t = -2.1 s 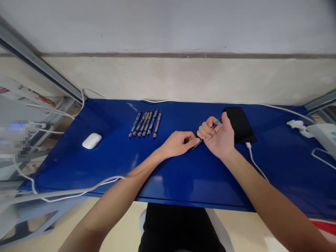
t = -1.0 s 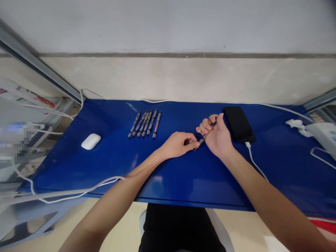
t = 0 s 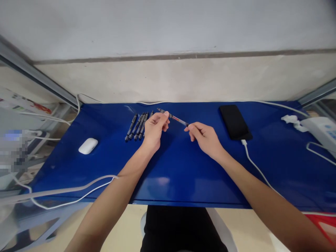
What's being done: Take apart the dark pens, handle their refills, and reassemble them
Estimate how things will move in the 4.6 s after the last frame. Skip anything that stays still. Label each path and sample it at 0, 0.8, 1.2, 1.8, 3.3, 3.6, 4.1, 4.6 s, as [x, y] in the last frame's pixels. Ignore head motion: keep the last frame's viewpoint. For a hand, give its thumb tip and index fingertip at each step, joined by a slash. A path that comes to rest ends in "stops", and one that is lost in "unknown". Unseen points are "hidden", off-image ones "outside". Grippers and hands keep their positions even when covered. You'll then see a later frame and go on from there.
bunch of dark pens: [139, 126] [139, 126] [141, 125] [142, 127] [186, 135] [187, 135] [183, 133] [183, 132]
dark pen: [173, 118] [163, 119] [156, 120] hidden hidden hidden hidden hidden
left hand: [169, 112]/[167, 121] [166, 119]/[163, 125] [158, 119]/[150, 109] [156, 119]/[143, 111] [192, 147]/[190, 124] [191, 146]/[188, 124] [183, 132]/[178, 118] [174, 125]/[168, 118]
right hand: [189, 125]/[185, 132] [178, 142]/[184, 148] [179, 142]/[184, 149] [179, 143]/[183, 148] [194, 123]/[193, 126] [191, 124]/[189, 126] [188, 127]/[185, 123] [183, 133]/[181, 123]

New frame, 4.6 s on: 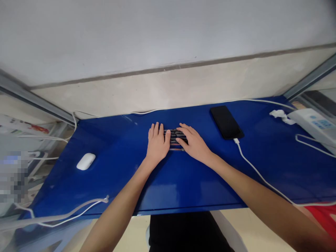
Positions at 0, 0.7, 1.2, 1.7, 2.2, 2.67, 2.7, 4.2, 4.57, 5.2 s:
bunch of dark pens: [176, 138] [180, 139] [181, 142] [182, 139] [182, 125] [183, 120] [183, 120] [177, 120] stops
left hand: [169, 131]/[162, 125] [181, 137]/[177, 127] [189, 150]/[181, 132] [188, 145]/[181, 129] [184, 131]/[179, 117] [184, 128]/[183, 114] [184, 128]/[183, 115] [179, 137]/[177, 139] [179, 136]/[176, 143] [180, 135]/[177, 137]
right hand: [177, 138]/[175, 129] [182, 133]/[178, 126] [183, 133]/[178, 126] [182, 132]/[181, 124] [184, 129]/[185, 120] [184, 129]/[185, 120] [184, 129]/[185, 119] [182, 138]/[179, 138] [183, 138]/[180, 139] [184, 131]/[185, 137]

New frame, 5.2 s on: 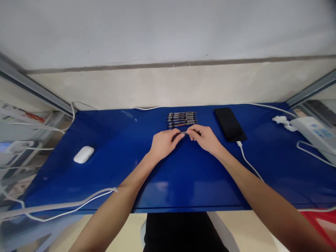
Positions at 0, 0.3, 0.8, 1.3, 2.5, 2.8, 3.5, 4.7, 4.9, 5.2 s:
dark pen: [185, 133] [183, 132] [184, 131] [183, 133] [184, 132] [183, 133] [183, 131] [173, 137] stops
dark pen grip section: hidden [195, 131] [194, 131] [191, 132] [191, 132] [190, 132] [190, 130] [198, 126] [203, 123] [203, 124]
left hand: [183, 134]/[180, 136] [183, 134]/[180, 135] [184, 134]/[179, 137] [183, 134]/[181, 134] [182, 135]/[183, 131] [184, 136]/[181, 136] [182, 134]/[181, 135] [183, 132]/[172, 143] stops
right hand: [188, 130]/[188, 136] [187, 131]/[185, 130] [186, 133]/[186, 130] [185, 135]/[182, 131] [185, 133]/[182, 130] [186, 131]/[183, 130] [186, 132]/[183, 129] [201, 118]/[196, 119] [204, 117]/[200, 117] [200, 121]/[198, 121]

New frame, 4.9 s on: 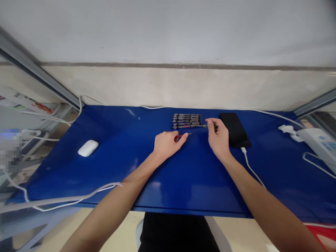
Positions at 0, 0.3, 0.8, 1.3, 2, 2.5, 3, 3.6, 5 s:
dark pen: [177, 138] [177, 138] [177, 138] [177, 138] [177, 139] [177, 139] [176, 136] [173, 134] [171, 133]
red pen refill: [181, 136] [181, 136] [181, 137] [181, 137] [181, 136] [184, 137] [189, 131] stops
left hand: [187, 134]/[175, 144] [187, 134]/[175, 143] [187, 134]/[176, 143] [187, 134]/[176, 144] [187, 134]/[176, 144] [186, 134]/[179, 143] [187, 134]/[186, 135] [181, 128]/[173, 139] [177, 126]/[171, 137]
right hand: [210, 120]/[206, 121] [204, 124]/[203, 124] [207, 122]/[204, 124] [207, 126]/[206, 124] [195, 131]/[193, 137] [188, 135]/[190, 143] [197, 126]/[194, 135] [198, 126]/[195, 133] [197, 126]/[196, 136]

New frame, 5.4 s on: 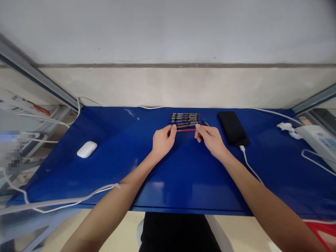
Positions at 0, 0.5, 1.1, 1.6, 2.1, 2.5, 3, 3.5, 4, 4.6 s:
right hand: [197, 124]/[195, 138] [193, 127]/[191, 130] [195, 126]/[193, 126] stops

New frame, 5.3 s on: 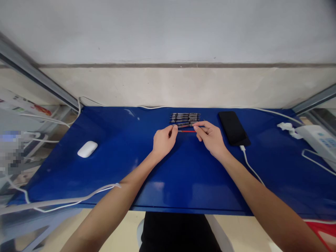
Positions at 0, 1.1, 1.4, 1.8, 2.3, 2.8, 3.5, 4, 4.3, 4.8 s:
dark pen: [171, 133] [171, 133] [171, 133] [172, 134] [179, 140] [179, 142] [177, 138] stops
red pen refill: [187, 132] [188, 132] [188, 132] [188, 132] [182, 138] [182, 140] [181, 135] stops
left hand: [177, 126]/[171, 138] [177, 126]/[171, 138] [177, 126]/[171, 138] [178, 127]/[173, 138] [188, 137]/[179, 143] [192, 140]/[178, 145] [188, 133]/[175, 143] stops
right hand: [194, 126]/[193, 127] [196, 125]/[194, 127] [196, 125]/[193, 127] [196, 125]/[193, 126] [189, 132]/[186, 132] [188, 133]/[184, 137] [193, 132]/[193, 136] [192, 133]/[194, 136] [193, 134]/[193, 135] [207, 124]/[203, 124]

